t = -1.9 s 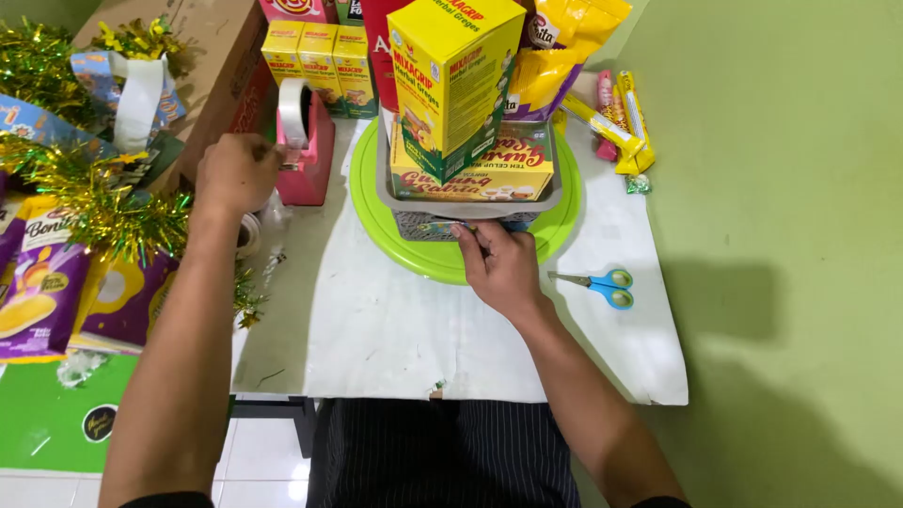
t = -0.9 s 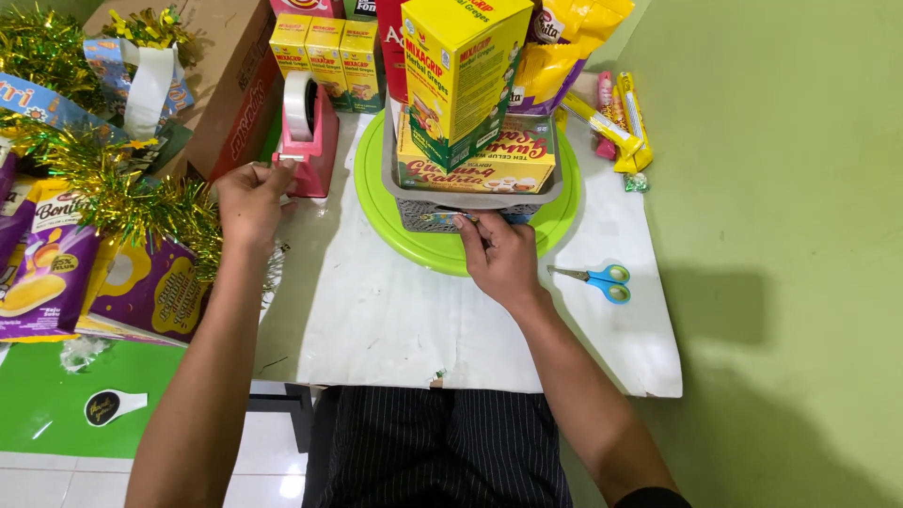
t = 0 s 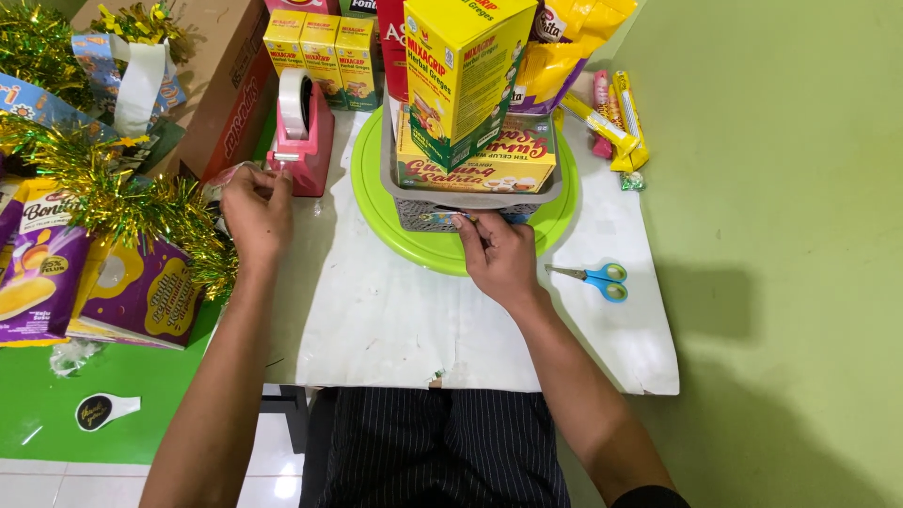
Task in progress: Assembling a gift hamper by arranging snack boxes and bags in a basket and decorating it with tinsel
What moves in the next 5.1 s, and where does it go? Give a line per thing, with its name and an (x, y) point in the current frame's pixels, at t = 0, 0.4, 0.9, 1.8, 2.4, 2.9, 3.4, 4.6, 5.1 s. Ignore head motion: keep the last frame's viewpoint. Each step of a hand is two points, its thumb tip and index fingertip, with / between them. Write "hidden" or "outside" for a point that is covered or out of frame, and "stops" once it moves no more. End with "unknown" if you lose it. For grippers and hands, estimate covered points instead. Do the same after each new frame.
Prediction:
left hand: (283, 174)/(277, 186) (300, 192)/(288, 201) (409, 245)/(403, 245) (427, 235)/(422, 235) (425, 244)/(419, 247) (424, 233)/(418, 231) (423, 222)/(407, 224) (409, 215)/(395, 216) (405, 212)/(393, 212)

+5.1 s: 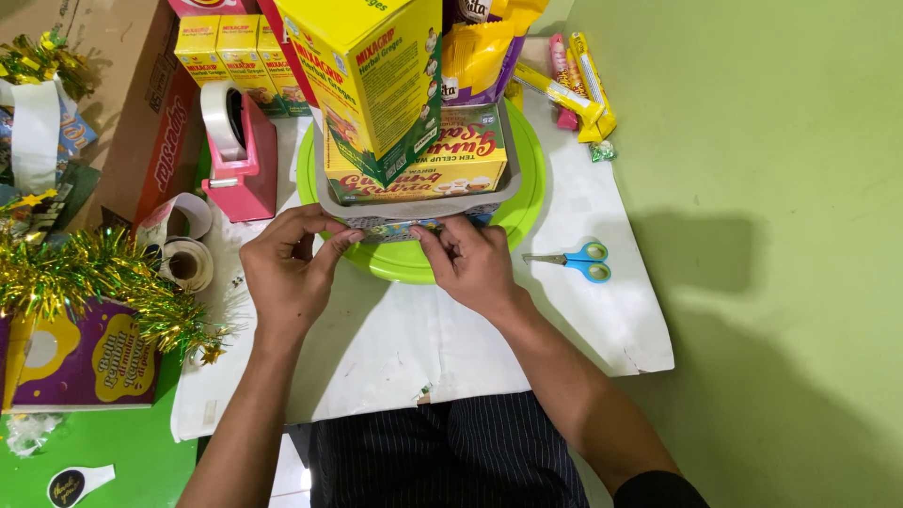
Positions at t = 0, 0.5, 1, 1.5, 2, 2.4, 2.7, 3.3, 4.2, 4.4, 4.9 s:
grey basket filled with snacks: (415, 138) (415, 138) (423, 125) (428, 122) (429, 116) (430, 112) stops
left hand: (355, 228)/(342, 231) (356, 230)/(332, 220) (382, 235)/(363, 228) (398, 244)/(338, 161) (394, 239)/(339, 142) (386, 231)/(342, 147) (380, 222)/(343, 152) (380, 223)/(344, 156) (392, 249)/(343, 156) stops
right hand: (423, 230)/(427, 223) (416, 237)/(418, 219) (416, 236)/(422, 222) (417, 231)/(425, 249) (407, 236)/(416, 254) (412, 247)/(439, 269) (405, 245)/(447, 270) (413, 245)/(445, 268) (414, 247)/(445, 273) stops

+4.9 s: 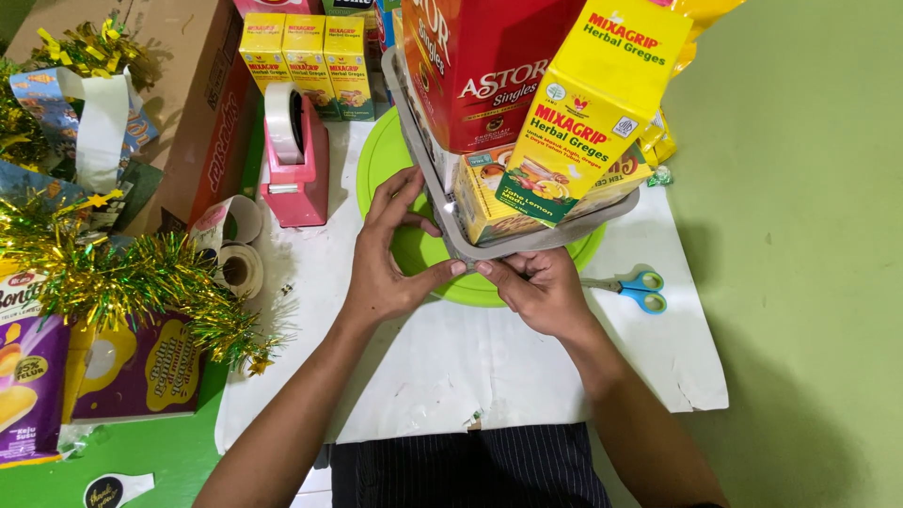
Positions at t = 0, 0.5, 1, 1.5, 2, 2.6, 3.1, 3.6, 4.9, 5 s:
left hand: (461, 270)/(421, 173) (460, 264)/(419, 172) (461, 259)/(418, 174) (460, 251)/(418, 172) (457, 247)/(418, 172) (445, 252)/(415, 174) (449, 262)/(417, 173) (448, 259)/(417, 173) (496, 270)/(423, 171) (495, 272)/(424, 173)
right hand: (481, 264)/(502, 298) (482, 264)/(503, 298) (481, 264)/(501, 298) (481, 264)/(497, 290) (480, 262)/(494, 288) (478, 258)/(491, 283) (480, 259)/(489, 281) (485, 261)/(493, 282) (503, 296)/(475, 251) (503, 296)/(471, 264)

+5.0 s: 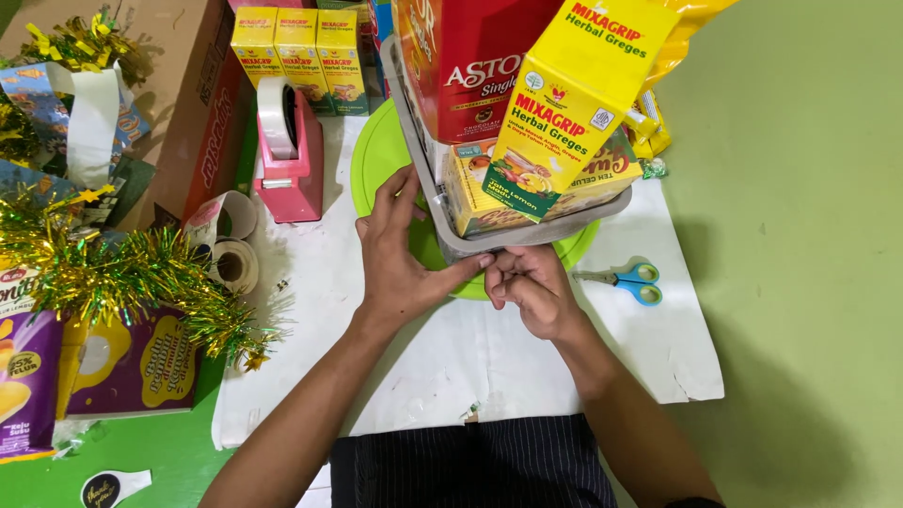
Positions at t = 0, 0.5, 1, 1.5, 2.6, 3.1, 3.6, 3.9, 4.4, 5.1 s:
left hand: (489, 266)/(417, 167) (481, 261)/(422, 168) (482, 260)/(422, 171) (479, 262)/(426, 173) (445, 252)/(420, 175) (459, 279)/(415, 167) (469, 261)/(422, 180) (467, 261)/(426, 185) (455, 265)/(424, 178) (459, 263)/(423, 179)
right hand: (498, 290)/(467, 259) (484, 296)/(464, 292) (485, 301)/(472, 296) (483, 301)/(462, 279) (479, 295)/(481, 293) (477, 297)/(483, 299) (476, 296)/(490, 303) (476, 296)/(491, 303) (480, 289)/(491, 303) (478, 287)/(490, 302)

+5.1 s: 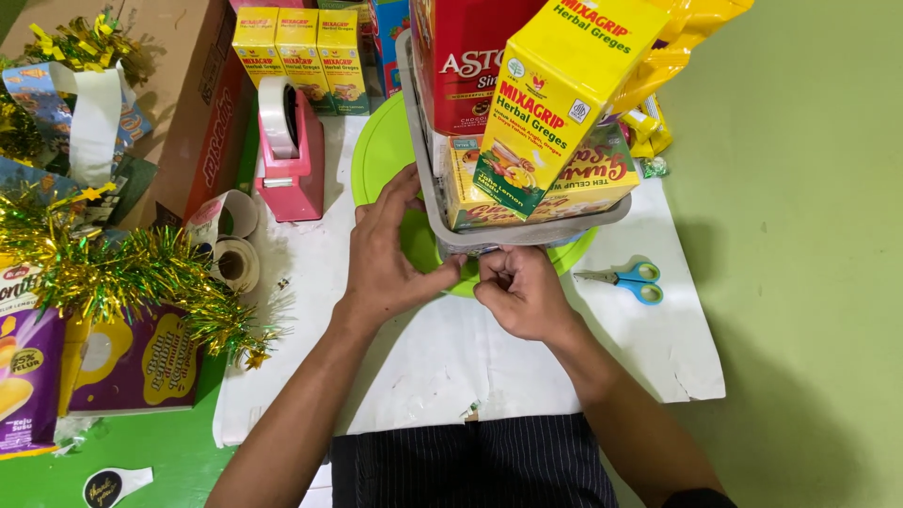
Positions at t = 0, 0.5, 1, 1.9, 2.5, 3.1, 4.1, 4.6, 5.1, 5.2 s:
left hand: (461, 260)/(426, 176) (461, 261)/(426, 176) (461, 260)/(422, 176) (467, 258)/(424, 175) (481, 264)/(430, 174) (477, 274)/(426, 178) (451, 264)/(425, 186) (446, 250)/(422, 185) (449, 267)/(421, 179) (452, 263)/(420, 183)

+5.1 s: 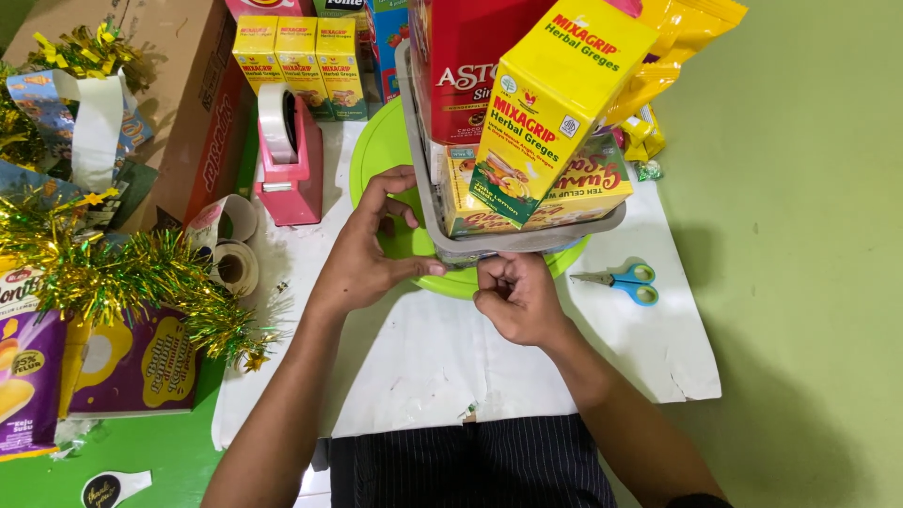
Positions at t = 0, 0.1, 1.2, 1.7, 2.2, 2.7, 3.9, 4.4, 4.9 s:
grey basket filled with snacks: (515, 131) (515, 132) (514, 133) (513, 132) (513, 129) (511, 127) (486, 132) (485, 134) (483, 139)
left hand: (446, 270)/(418, 184) (449, 267)/(418, 188) (442, 246)/(417, 191) (438, 238)/(417, 189) (437, 242)/(417, 183) (416, 229)/(415, 179) (373, 230)/(366, 203) (394, 216)/(363, 186) (401, 218)/(366, 190)
right hand: (477, 293)/(493, 304) (478, 294)/(494, 305) (476, 296)/(492, 302) (475, 296)/(492, 305) (474, 289)/(491, 301) (471, 285)/(469, 244) (530, 301)/(553, 260) (559, 231)/(586, 200) (561, 229)/(575, 221)

